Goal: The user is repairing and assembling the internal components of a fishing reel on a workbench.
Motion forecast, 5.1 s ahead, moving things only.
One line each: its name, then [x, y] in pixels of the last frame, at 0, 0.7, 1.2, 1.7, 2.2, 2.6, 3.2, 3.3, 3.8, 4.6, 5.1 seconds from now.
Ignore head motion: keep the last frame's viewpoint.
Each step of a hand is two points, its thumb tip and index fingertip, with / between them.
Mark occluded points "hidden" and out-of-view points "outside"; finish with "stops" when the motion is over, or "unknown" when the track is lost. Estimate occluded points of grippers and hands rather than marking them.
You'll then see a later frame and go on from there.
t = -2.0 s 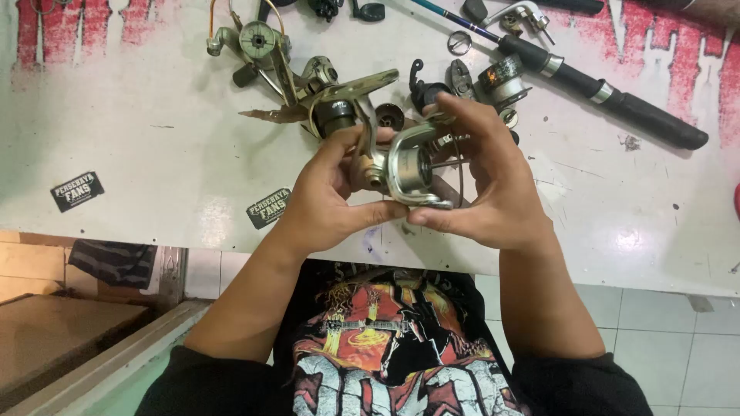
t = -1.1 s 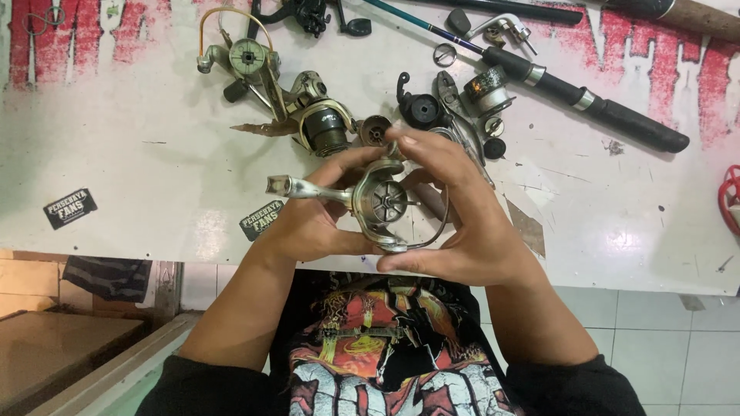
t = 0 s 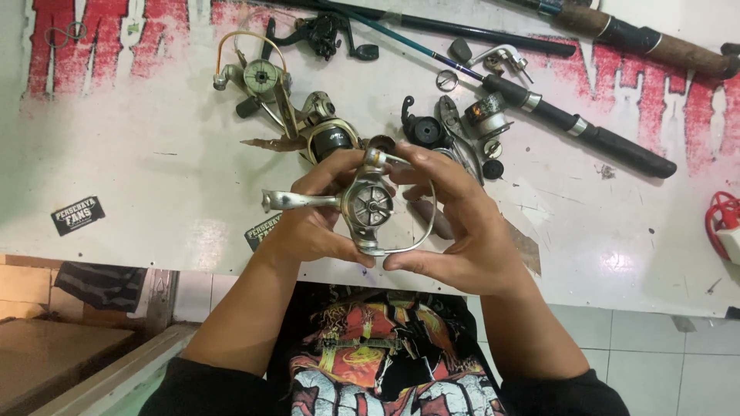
silver spinning reel body: [368, 205] [372, 197] [374, 195] [377, 178] [363, 172] [363, 182] [375, 175] [375, 183] [336, 168] [344, 157] [341, 168]
metal screwdriver: hidden hidden hidden hidden hidden hidden hidden hidden [461, 176] [476, 170] [457, 203]
left hand: [371, 264]/[374, 160] [376, 255]/[374, 144] [384, 252]/[377, 141] [395, 223]/[375, 115] [355, 215]/[361, 96] [332, 193]/[388, 125] [402, 230]/[393, 156] [391, 226]/[382, 157] [313, 157]/[331, 143] [364, 194]/[332, 143] [348, 199]/[321, 146]
right hand: [393, 271]/[420, 159] [410, 261]/[431, 157] [413, 259]/[443, 149] [424, 227]/[445, 152] [425, 203]/[438, 156] [434, 184]/[440, 144] [447, 140]/[429, 129] [440, 138]/[426, 133] [463, 191]/[464, 173] [489, 178]/[479, 149] [457, 221]/[457, 193]

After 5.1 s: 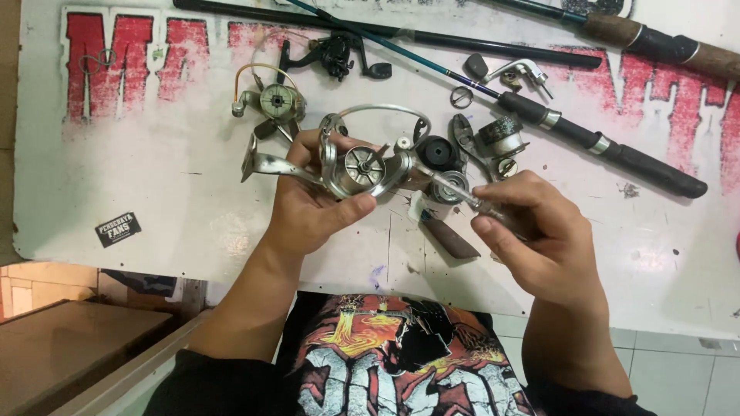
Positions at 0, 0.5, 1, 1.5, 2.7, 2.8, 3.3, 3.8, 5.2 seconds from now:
silver spinning reel body: [360, 169] [358, 165] [379, 190] [393, 198] [360, 152] [352, 152] [346, 150] [341, 146] [338, 145]
metal screwdriver: [476, 205] [504, 173] [513, 160] [500, 144] [470, 144] [463, 168] [434, 200] [436, 201] [429, 199]
left hand: [367, 200]/[341, 147] [369, 198]/[342, 144] [391, 219]/[368, 164] [398, 233]/[395, 179] [356, 160]/[339, 99] [354, 162]/[330, 98] [358, 165]/[322, 95] [367, 172]/[299, 87] [344, 146]/[311, 79]
right hand: [477, 223]/[476, 195] [504, 191]/[511, 158] [468, 171]/[486, 152] [469, 147]/[467, 145] [467, 167]/[458, 133] [474, 190]/[451, 148] [447, 213]/[431, 190] [453, 208]/[426, 200] [442, 208]/[417, 196]

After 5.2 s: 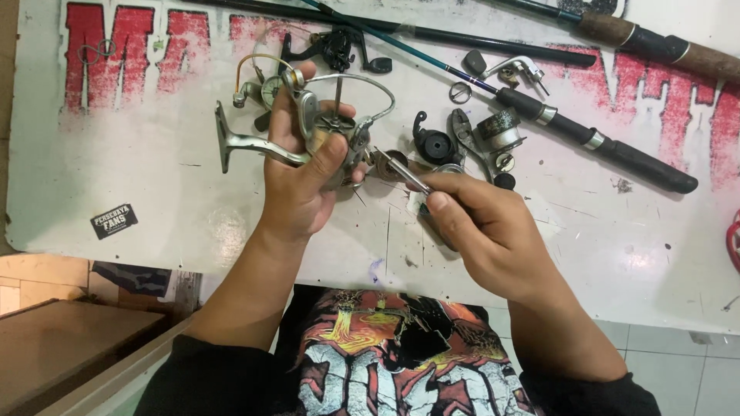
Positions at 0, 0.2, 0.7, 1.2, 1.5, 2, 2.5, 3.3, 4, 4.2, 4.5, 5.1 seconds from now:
silver spinning reel body: [334, 136] [335, 136] [330, 135] [329, 134] [344, 142] [392, 145] [328, 120] [300, 108] [253, 109] [258, 114] [267, 121] [360, 136]
metal screwdriver: [425, 191] [424, 191] [422, 194] [418, 191] [461, 194] [464, 130] [509, 130] [490, 147] [507, 177] stops
brown round reel spool: [393, 165] [393, 165] [393, 165] [393, 165] [393, 165] [393, 165] [393, 165] [393, 165] [385, 158] [408, 160] [418, 159] [414, 151]
left hand: [340, 137]/[307, 70] [346, 143]/[305, 71] [347, 146]/[297, 66] [347, 145]/[305, 64] [354, 165]/[319, 61] [369, 157]/[358, 69] [304, 134]/[283, 56] [284, 124]/[279, 80] [239, 125]/[227, 86] [243, 128]/[230, 95] [254, 140]/[239, 94] [350, 152]/[343, 107]
right hand: [438, 198]/[414, 188] [435, 201]/[410, 187] [432, 201]/[400, 198] [423, 208]/[414, 189] [463, 216]/[459, 197] [409, 167]/[447, 102] [504, 138]/[500, 103] [476, 172]/[479, 174] [384, 176]/[378, 135] [409, 169]/[407, 145] [410, 167]/[415, 136] [556, 122]/[549, 96]

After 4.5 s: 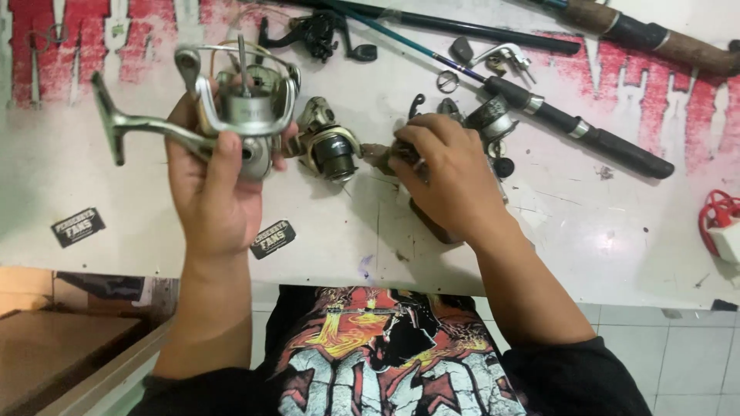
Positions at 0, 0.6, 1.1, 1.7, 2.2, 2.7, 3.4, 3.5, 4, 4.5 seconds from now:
silver spinning reel body: [246, 118] [345, 133] [345, 133] [344, 132] [344, 132] [345, 139] [344, 118] [341, 114] [338, 117] [337, 99]
silver crank handle with dark knob: [504, 50] [504, 50] [504, 50] [504, 50] [495, 49] [483, 58] [515, 61] [535, 64] [425, 176] [408, 179]
blue fishing rod with black grip: [533, 104] [525, 100] [525, 88] [520, 101] [529, 109] stops
left hand: [233, 138]/[214, 89] [335, 149]/[325, 103] [335, 148]/[326, 104] [332, 147]/[319, 100] [331, 150]/[326, 105] [328, 159]/[324, 115] [326, 158]/[318, 87] [325, 156]/[312, 83] [332, 161]/[317, 76] [337, 149]/[309, 58]
right hand: [394, 164]/[398, 132] [531, 116]/[524, 91] [521, 109]/[524, 80] [513, 80]/[525, 61] [510, 78]/[511, 83] [489, 99]/[498, 88] [516, 84]/[521, 80] [537, 86]/[543, 85] [448, 136]/[433, 123] [389, 195]/[405, 111]

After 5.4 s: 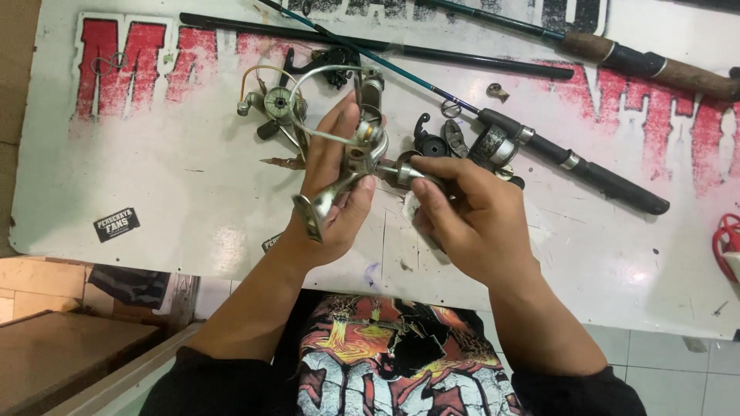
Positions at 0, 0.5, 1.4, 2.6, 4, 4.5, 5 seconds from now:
silver spinning reel body: [363, 144] [375, 153] [375, 163] [346, 153] [374, 180] [359, 155] [376, 173]
silver crank handle with dark knob: [410, 177] [408, 187] [415, 184] [405, 170] [437, 183] [410, 175] [421, 211]
left hand: [368, 176]/[352, 112] [378, 188]/[366, 119] [361, 268]/[356, 142] [371, 267]/[312, 105] [381, 287]/[358, 133] [383, 265]/[348, 125] [386, 279]/[344, 121]
right hand: [418, 183]/[415, 167] [400, 199]/[409, 169] [430, 202]/[425, 178] [418, 198]/[424, 175] [461, 157]/[461, 143] [424, 209]/[430, 187] [413, 177]/[413, 115]

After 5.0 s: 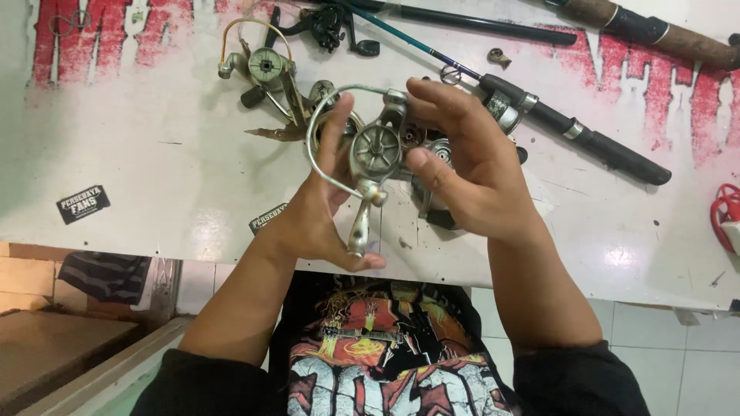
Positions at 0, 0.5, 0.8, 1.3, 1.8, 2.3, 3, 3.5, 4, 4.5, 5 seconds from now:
silver spinning reel body: [376, 150] [374, 147] [378, 142] [371, 130] [373, 126] [365, 129] [385, 155] [355, 128] [371, 124] [343, 118] [360, 125]
silver crank handle with dark knob: [422, 191] [419, 180] [417, 174] [418, 163] [417, 154] [419, 158] [425, 180] [405, 160] [412, 149] [401, 155] [409, 158]
left hand: [386, 262]/[341, 95] [389, 253]/[329, 108] [398, 247]/[317, 101] [391, 236]/[302, 89] [393, 230]/[314, 88] [388, 231]/[313, 92] [375, 264]/[345, 108] [367, 231]/[309, 85] [397, 226]/[321, 88] [352, 228]/[319, 94] [379, 240]/[344, 104]
right hand: [415, 154]/[416, 88] [412, 189]/[431, 106] [434, 142]/[453, 102] [470, 150]/[480, 126] [428, 173]/[451, 109] [441, 180]/[447, 157] [440, 136]/[455, 71] [438, 145]/[455, 102] [381, 214]/[381, 163] [409, 197]/[415, 162] [417, 173]/[420, 146]

